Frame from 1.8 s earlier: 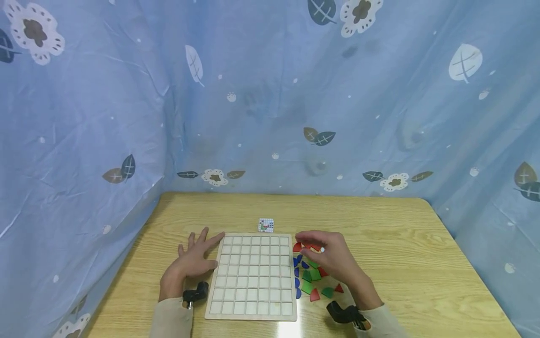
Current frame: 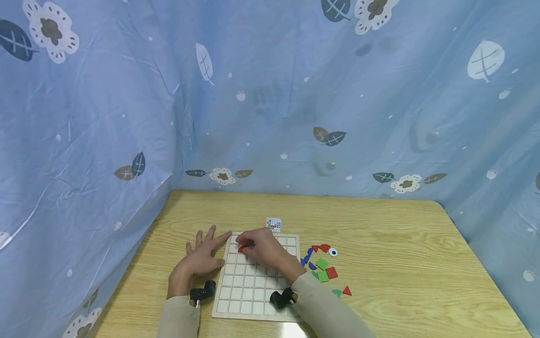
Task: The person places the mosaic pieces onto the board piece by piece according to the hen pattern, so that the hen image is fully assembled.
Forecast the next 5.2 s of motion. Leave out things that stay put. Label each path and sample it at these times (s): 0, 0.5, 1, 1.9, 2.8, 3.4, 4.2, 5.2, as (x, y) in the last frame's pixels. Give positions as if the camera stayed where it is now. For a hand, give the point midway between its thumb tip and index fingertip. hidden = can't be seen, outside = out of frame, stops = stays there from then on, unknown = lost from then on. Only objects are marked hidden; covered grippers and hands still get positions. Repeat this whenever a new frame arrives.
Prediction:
white eye piece: (332, 252) (332, 252) (332, 252) hidden (347, 258) (351, 267) (348, 270) (335, 259)
right hand: (240, 247) (238, 247) (241, 245) (322, 254) (347, 257) (354, 266) (349, 269) (336, 260)

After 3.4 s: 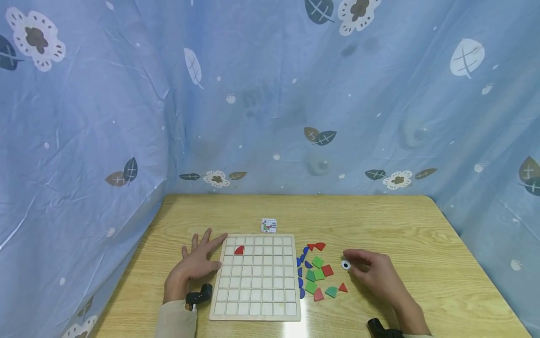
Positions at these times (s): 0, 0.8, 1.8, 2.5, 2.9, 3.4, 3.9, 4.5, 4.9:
white eye piece: (346, 265) (343, 267) (330, 257) (270, 248) (245, 251) (237, 258) stops
right hand: (349, 263) (343, 267) (330, 257) (268, 248) (243, 252) (233, 259) (232, 263) (266, 268) (314, 279)

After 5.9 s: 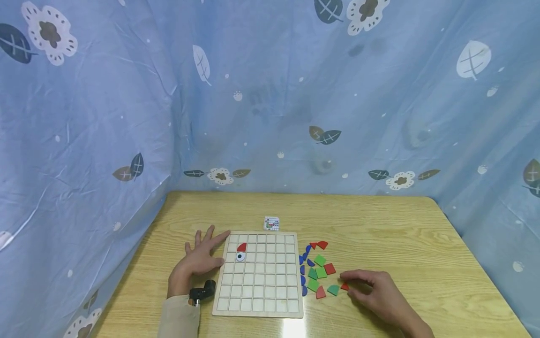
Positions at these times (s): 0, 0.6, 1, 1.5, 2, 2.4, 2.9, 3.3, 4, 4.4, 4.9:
small red triangle piece: (344, 286) (342, 281) (308, 262) (260, 251) (236, 253) (232, 256) stops
right hand: (346, 288) (344, 282) (312, 263) (262, 251) (234, 252) (228, 258) (227, 256) (227, 258) (260, 260) (307, 266) (325, 263)

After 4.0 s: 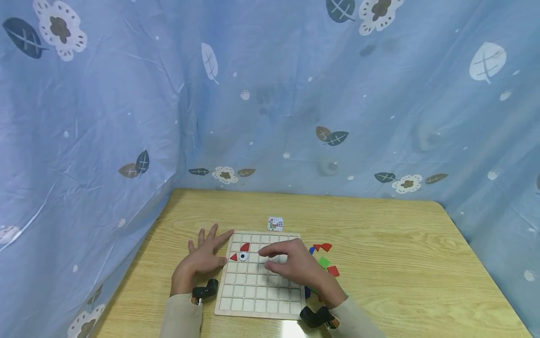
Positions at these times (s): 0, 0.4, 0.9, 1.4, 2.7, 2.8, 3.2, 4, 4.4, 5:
light green square piece: (324, 262) (324, 262) (324, 262) (325, 261) (328, 256) (328, 256) (328, 256) (291, 259) (268, 260) (245, 267)
right hand: (263, 261) (311, 268) (328, 265) (328, 264) (332, 258) (333, 258) (331, 259) (295, 257) (271, 259) (245, 265)

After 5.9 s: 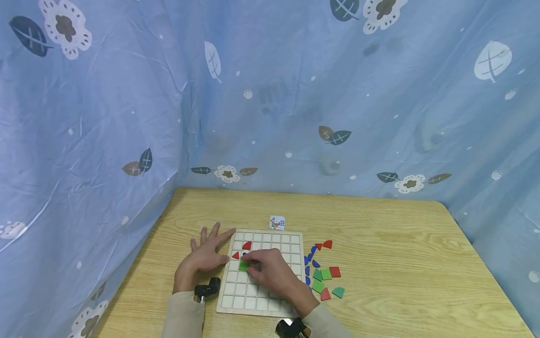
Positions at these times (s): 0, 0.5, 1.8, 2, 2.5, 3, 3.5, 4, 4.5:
right hand: (244, 267) (240, 270) (321, 280) (333, 281) (348, 277) (333, 274) stops

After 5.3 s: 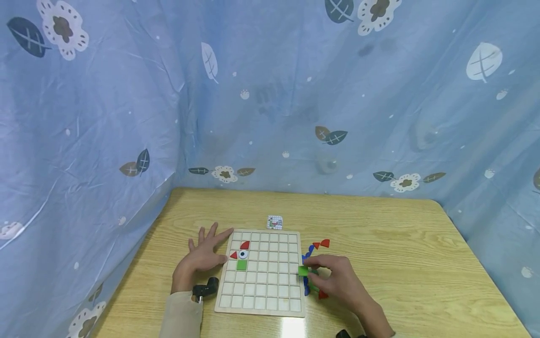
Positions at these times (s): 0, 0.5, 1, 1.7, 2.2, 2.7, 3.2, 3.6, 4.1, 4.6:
light green square piece: (303, 270) (262, 274) (242, 276) stops
right hand: (308, 273) (265, 275) (242, 276) (239, 278) (244, 284) (289, 287) (335, 292) (340, 293) (333, 287) (335, 287)

